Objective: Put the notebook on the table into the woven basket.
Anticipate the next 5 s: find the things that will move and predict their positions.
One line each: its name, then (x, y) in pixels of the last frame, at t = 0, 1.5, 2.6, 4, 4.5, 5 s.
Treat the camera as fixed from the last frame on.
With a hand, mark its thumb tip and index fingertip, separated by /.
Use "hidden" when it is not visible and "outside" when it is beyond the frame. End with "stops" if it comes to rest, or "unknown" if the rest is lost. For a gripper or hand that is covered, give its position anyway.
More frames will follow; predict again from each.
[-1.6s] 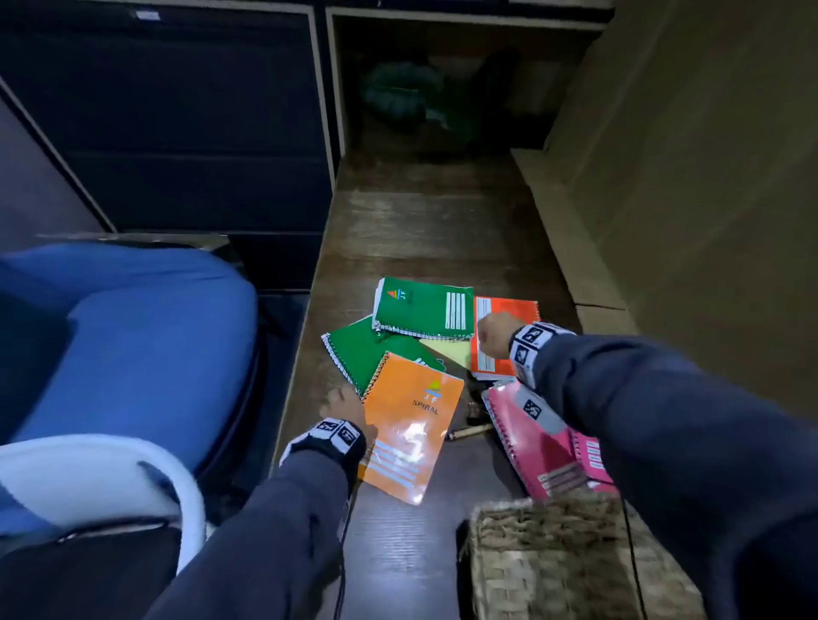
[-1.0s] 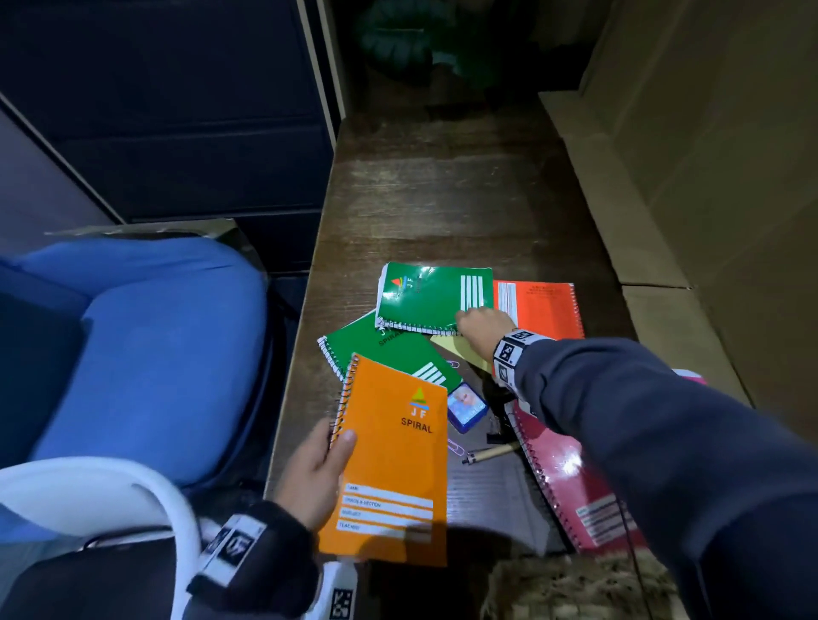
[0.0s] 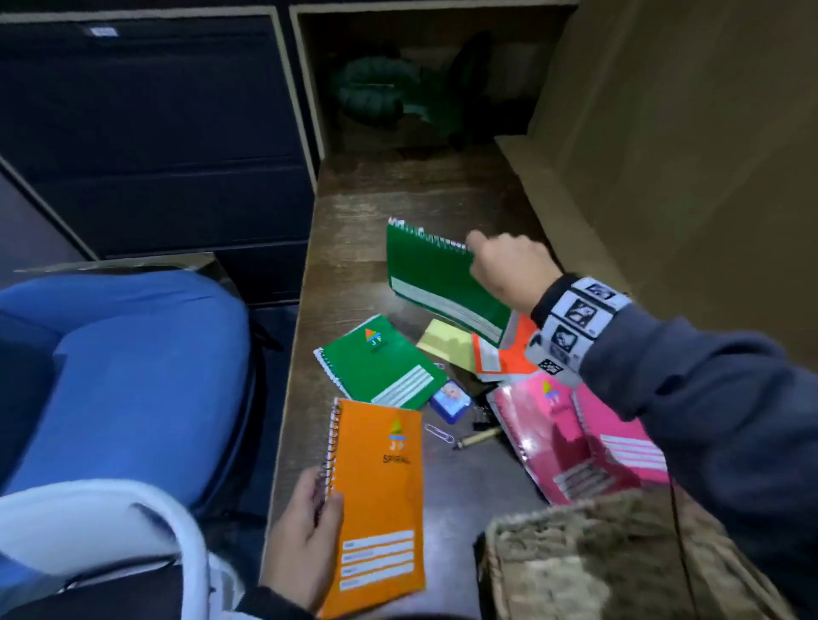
orange spiral notebook: (374, 505) outside outside stops
green spiral notebook: (445, 281) outside hidden hidden hidden hidden
green spiral notebook: (380, 366) (380, 366) (380, 366) (370, 371) (407, 408) (489, 488)
red-orange spiral notebook: (506, 350) (506, 350) (506, 350) (643, 313) (772, 575) (697, 617)
left hand: (341, 491)/(347, 473) outside/(683, 615) (355, 473)/(344, 453) (355, 383)/(344, 389) unknown
right hand: (482, 259)/(478, 249) outside (666, 433)/(694, 448) (686, 323)/(703, 315) outside outside

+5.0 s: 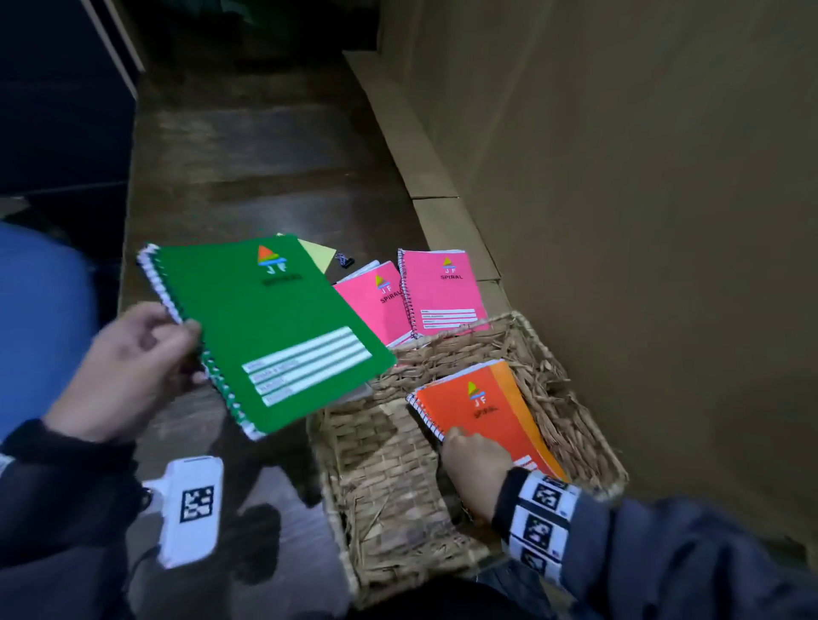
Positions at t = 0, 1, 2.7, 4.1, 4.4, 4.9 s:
green spiral notebook: (268, 330) (493, 430) (451, 481) stops
red-orange spiral notebook: (479, 419) (548, 453) (548, 453) hidden hidden hidden
pink spiral notebook: (442, 291) (442, 291) (419, 243) (496, 422) (512, 474) hidden
pink spiral notebook: (378, 302) (378, 302) (395, 320) (349, 246) (494, 339) (497, 434)
left hand: (199, 322)/(205, 330) (446, 425)/(447, 434) (355, 324)/(346, 330) (310, 212)/(304, 211) (424, 303)/(426, 307) (442, 416)/(437, 426)
right hand: (465, 445)/(462, 437) (576, 376)/(565, 373) (424, 270)/(433, 263) (470, 471)/(457, 416) (522, 421)/(526, 436) (592, 384)/(593, 397)

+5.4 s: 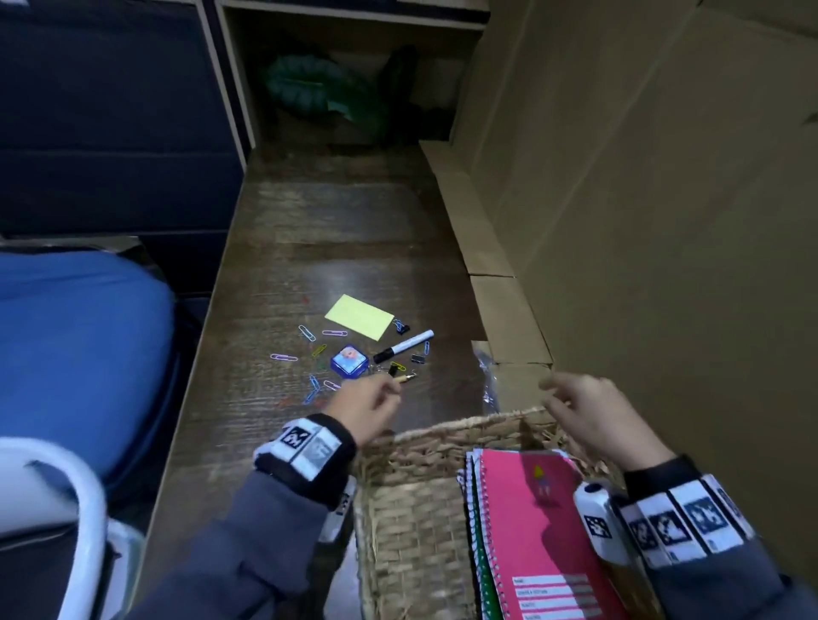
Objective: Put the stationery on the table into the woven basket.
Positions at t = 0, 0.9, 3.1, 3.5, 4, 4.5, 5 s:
small blue box with cartoon picture: (349, 360) (355, 361) (407, 509) stops
white marker with black cap: (404, 345) (397, 323) (444, 531) stops
tan wooden pen: (399, 380) (399, 380) hidden (366, 385) (374, 372) (464, 438) hidden
yellow sticky note pad: (359, 316) (359, 316) (359, 316) (359, 316) (372, 321) (372, 322) (351, 284)
left hand: (399, 395)/(402, 392) (344, 372)/(346, 337) (402, 407)/(398, 400) (323, 324)/(325, 311) (361, 318)/(372, 287) (374, 310)/(373, 301) (353, 278)/(352, 264)
right hand: (547, 401)/(539, 390) (398, 327)/(397, 320) (457, 392)/(458, 393) (384, 391)/(379, 379) (387, 352)/(385, 355) (463, 452)/(476, 452) (446, 500)/(448, 496)

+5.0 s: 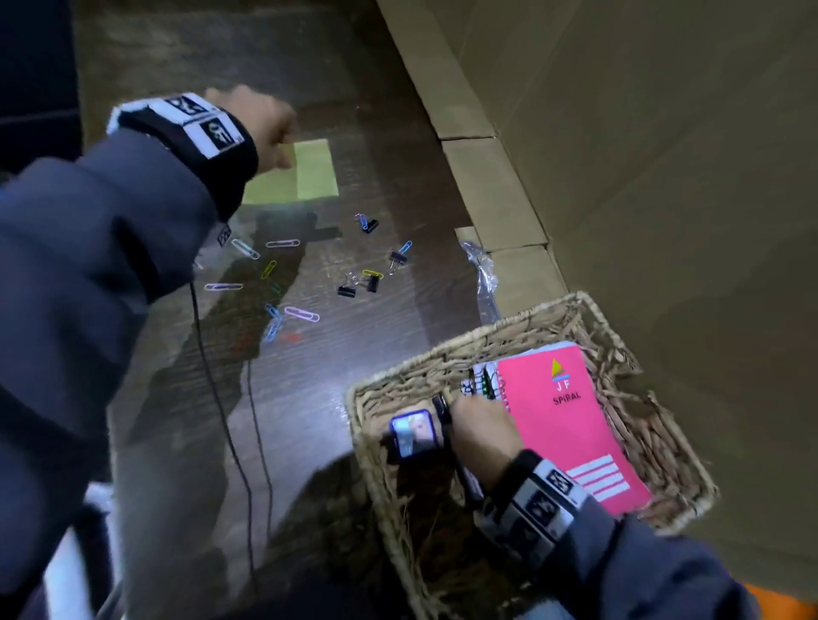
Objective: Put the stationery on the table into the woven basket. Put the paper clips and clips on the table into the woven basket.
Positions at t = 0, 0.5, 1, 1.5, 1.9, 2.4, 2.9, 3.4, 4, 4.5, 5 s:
yellow sticky note pad: (291, 174) (429, 454) (503, 454) (493, 457) (484, 431) stops
black binder clip: (372, 283) (372, 283) (372, 283) (372, 283) (372, 283) (359, 276) (382, 255) hidden hidden hidden hidden
black binder clip: (346, 290) (346, 290) (346, 290) (346, 290) (346, 290) (346, 290) (348, 289) (346, 284) (403, 401) hidden hidden
left hand: (291, 163)/(285, 141) (414, 432)/(438, 340) (458, 447)/(449, 375) (305, 397)/(291, 361) (265, 356)/(262, 339) (330, 320)/(333, 309) (353, 298)/(345, 279) (351, 299)/(346, 299) (411, 421)/(407, 375) unknown
right hand: (456, 418)/(456, 411) (482, 396)/(490, 409) (518, 404)/(532, 407) (488, 395)/(473, 394) (437, 299)/(438, 289) (370, 301)/(377, 277) (382, 273)/(387, 253) (437, 473)/(430, 475) (437, 493)/(425, 469) (525, 400)/(512, 381) (503, 365)/(499, 349)

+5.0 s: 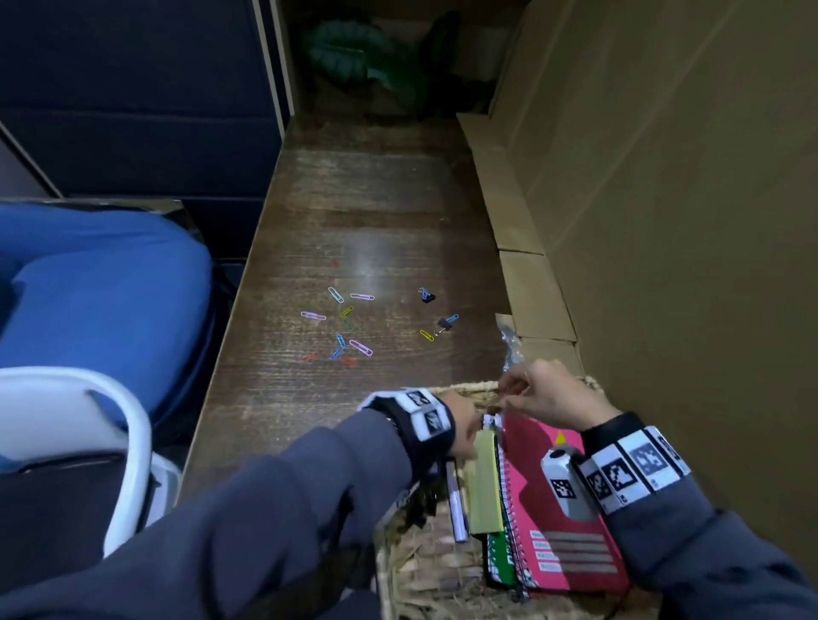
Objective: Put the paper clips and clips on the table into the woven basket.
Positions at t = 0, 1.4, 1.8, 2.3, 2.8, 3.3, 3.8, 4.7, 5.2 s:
black binder clip: (444, 323) (450, 358) (425, 481) (446, 512) stops
pink paper clip: (360, 346) (365, 352) (384, 323) (424, 477) (416, 487) (408, 495) stops
blue paper clip: (340, 341) (340, 341) (340, 341) (340, 341) (340, 341) (340, 341) (351, 336) (378, 323) hidden
red paper clip: (312, 357) (312, 357) (312, 357) (312, 357) (312, 357) (312, 357) (312, 357) (315, 347) (365, 348)
left hand: (469, 451)/(460, 448) (364, 349)/(362, 347) (385, 330)/(383, 318) (431, 456)/(434, 453) (422, 475)/(408, 478) (383, 378)/(387, 378) (298, 368)/(300, 369) (311, 345)/(318, 344) (371, 347)/(370, 346)
right hand: (500, 403)/(500, 393) (452, 367)/(449, 357) (443, 479)/(438, 473) (468, 451)/(475, 430) (490, 447)/(496, 440) (449, 367)/(449, 371) (341, 331)/(349, 326) (387, 329)/(375, 323) (406, 469)/(405, 480)

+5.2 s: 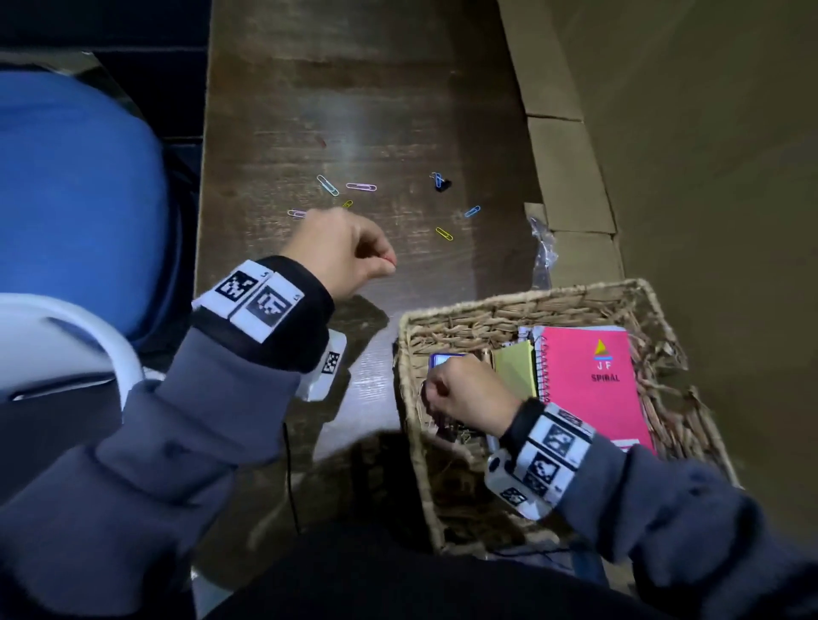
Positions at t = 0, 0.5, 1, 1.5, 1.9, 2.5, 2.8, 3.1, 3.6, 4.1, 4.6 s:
red paper clip: (354, 270) (354, 270) (354, 270) (354, 270) (354, 270) (360, 240) (363, 223) (422, 215) hidden hidden hidden
blue paper clip: (339, 262) (339, 262) (339, 262) (339, 262) (339, 262) (339, 256) (339, 253) (339, 250) (326, 223) hidden hidden
left hand: (394, 262)/(392, 259) (458, 392)/(460, 397) (442, 406)/(439, 399) (357, 302)/(367, 301) (312, 280)/(320, 283) (333, 266)/(334, 262) (343, 261)/(333, 258) (332, 264)/(333, 261) (327, 228)/(324, 224) (441, 368)/(448, 371) (451, 406)/(447, 397)
right hand: (437, 391)/(436, 402) (488, 382)/(484, 381) (509, 394)/(502, 394) (467, 295)/(460, 293) (355, 221)/(353, 232) (362, 268)/(363, 252) (379, 254)/(386, 245) (428, 220)/(424, 219) (443, 387)/(441, 395) (442, 405)/(444, 392) (510, 350)/(507, 361)

